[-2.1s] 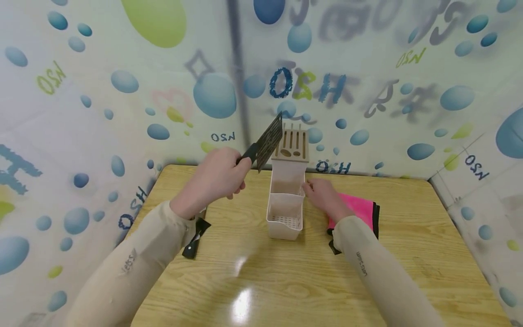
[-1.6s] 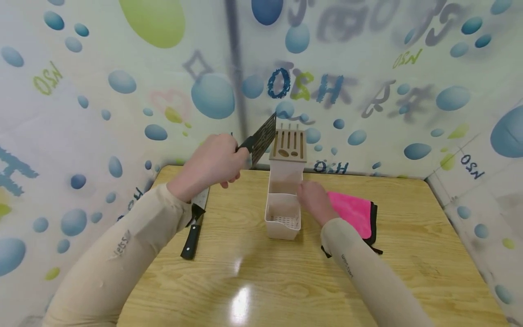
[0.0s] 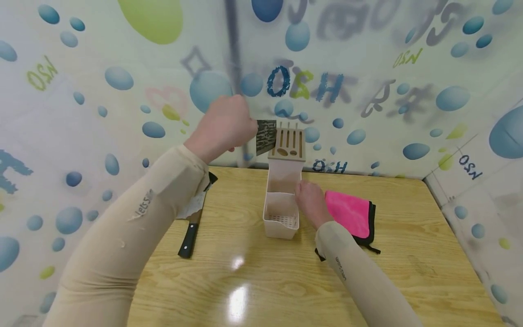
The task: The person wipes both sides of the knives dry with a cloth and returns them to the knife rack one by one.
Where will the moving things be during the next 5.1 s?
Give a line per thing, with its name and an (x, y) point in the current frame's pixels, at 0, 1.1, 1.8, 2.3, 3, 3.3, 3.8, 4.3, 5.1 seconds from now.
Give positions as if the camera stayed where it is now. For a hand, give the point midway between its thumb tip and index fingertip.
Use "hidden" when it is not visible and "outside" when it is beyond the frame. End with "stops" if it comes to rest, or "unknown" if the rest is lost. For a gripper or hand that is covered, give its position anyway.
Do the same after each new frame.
dark textured cleaver with black handle: (264, 134) (267, 134) (267, 133) (269, 127) (271, 124) (272, 123) (273, 123) stops
left hand: (237, 128) (242, 110) (248, 110) (261, 110) (267, 108) (269, 108) (271, 106) (271, 109) (273, 116)

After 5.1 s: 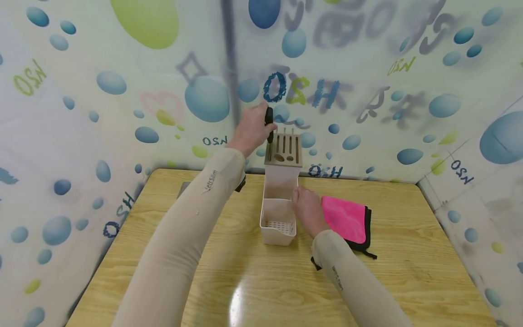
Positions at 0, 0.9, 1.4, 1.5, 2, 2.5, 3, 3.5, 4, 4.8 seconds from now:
silver cleaver with black riveted handle: (183, 189) (183, 189) (183, 189) (183, 189) (183, 189) (183, 189) (183, 189) (187, 213) stops
left hand: (270, 121) (271, 126) (272, 125) (269, 124) (239, 145) (205, 176) (191, 202) (185, 229) (183, 238) (184, 240)
right hand: (291, 193) (290, 194) (290, 194) (290, 194) (291, 195) (295, 196) (322, 197) (335, 214) (332, 219) (331, 222)

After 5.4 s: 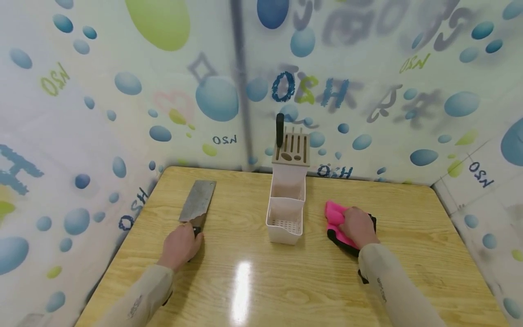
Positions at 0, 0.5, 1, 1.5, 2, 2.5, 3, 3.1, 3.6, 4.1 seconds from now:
silver cleaver with black riveted handle: (196, 210) (206, 206) (219, 201) (231, 192) (250, 182) (272, 179) (282, 179) (283, 179) (282, 182) (281, 184)
pink cloth with black edging: (340, 223) (338, 221) (342, 217) (341, 202) (335, 185) (329, 175) (319, 159) (316, 158) (308, 157) (306, 164)
left hand: (190, 235) (195, 231) (205, 228) (214, 223) (226, 221) (248, 214) (258, 212) (259, 213) (260, 215) (263, 215)
right hand: (339, 226) (341, 226) (347, 220) (345, 200) (339, 183) (331, 168) (320, 151) (317, 150) (309, 149) (303, 159)

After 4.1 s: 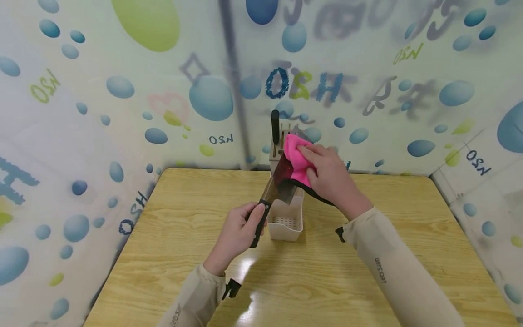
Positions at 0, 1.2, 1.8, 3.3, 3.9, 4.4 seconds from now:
silver cleaver with black riveted handle: (278, 182) (269, 181) (268, 163) (283, 179) (283, 178) (275, 177)
pink cloth with black edging: (298, 162) (289, 171) (290, 177) (310, 150) (304, 156) (294, 168)
left hand: (261, 213) (259, 207) (255, 197) (262, 212) (263, 208) (261, 204)
right hand: (299, 156) (279, 179) (282, 186) (312, 151) (304, 160) (290, 176)

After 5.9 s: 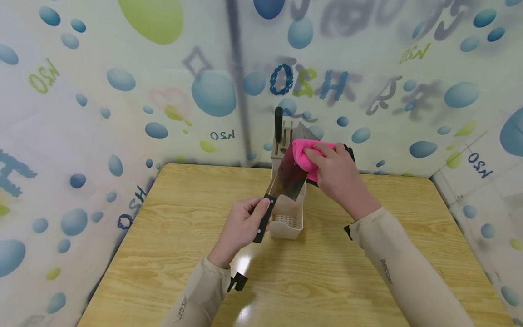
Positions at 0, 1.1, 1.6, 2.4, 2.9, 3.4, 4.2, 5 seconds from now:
silver cleaver with black riveted handle: (286, 176) (283, 169) (279, 168) (282, 167) (289, 155) (288, 160) (292, 162) (283, 177)
pink cloth with black edging: (305, 154) (298, 151) (294, 163) (296, 177) (292, 174) (291, 181) (291, 185) (298, 166)
left hand: (266, 207) (266, 198) (265, 193) (268, 192) (269, 191) (268, 190) (269, 188) (271, 196)
right hand: (305, 159) (301, 154) (296, 167) (298, 175) (291, 178) (284, 191) (286, 196) (295, 172)

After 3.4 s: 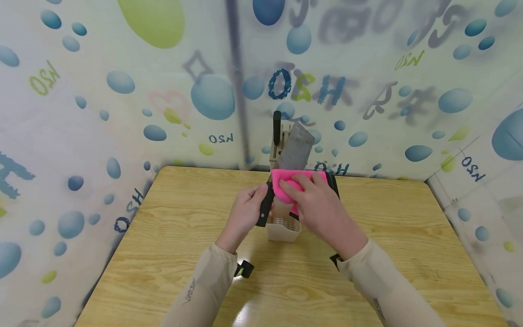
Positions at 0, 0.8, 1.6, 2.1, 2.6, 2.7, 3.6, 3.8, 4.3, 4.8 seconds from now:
silver cleaver with black riveted handle: (287, 163) (290, 165) (282, 180) (288, 176) (292, 174) (292, 174) (288, 171) (287, 170) (279, 169) (280, 164)
pink cloth with black edging: (290, 183) (290, 187) (296, 168) (301, 153) (309, 144) (311, 143) (311, 156) (308, 161) (298, 172) (295, 181)
right hand: (283, 193) (284, 198) (293, 174) (297, 159) (308, 151) (310, 149) (310, 162) (305, 169) (293, 180) (291, 190)

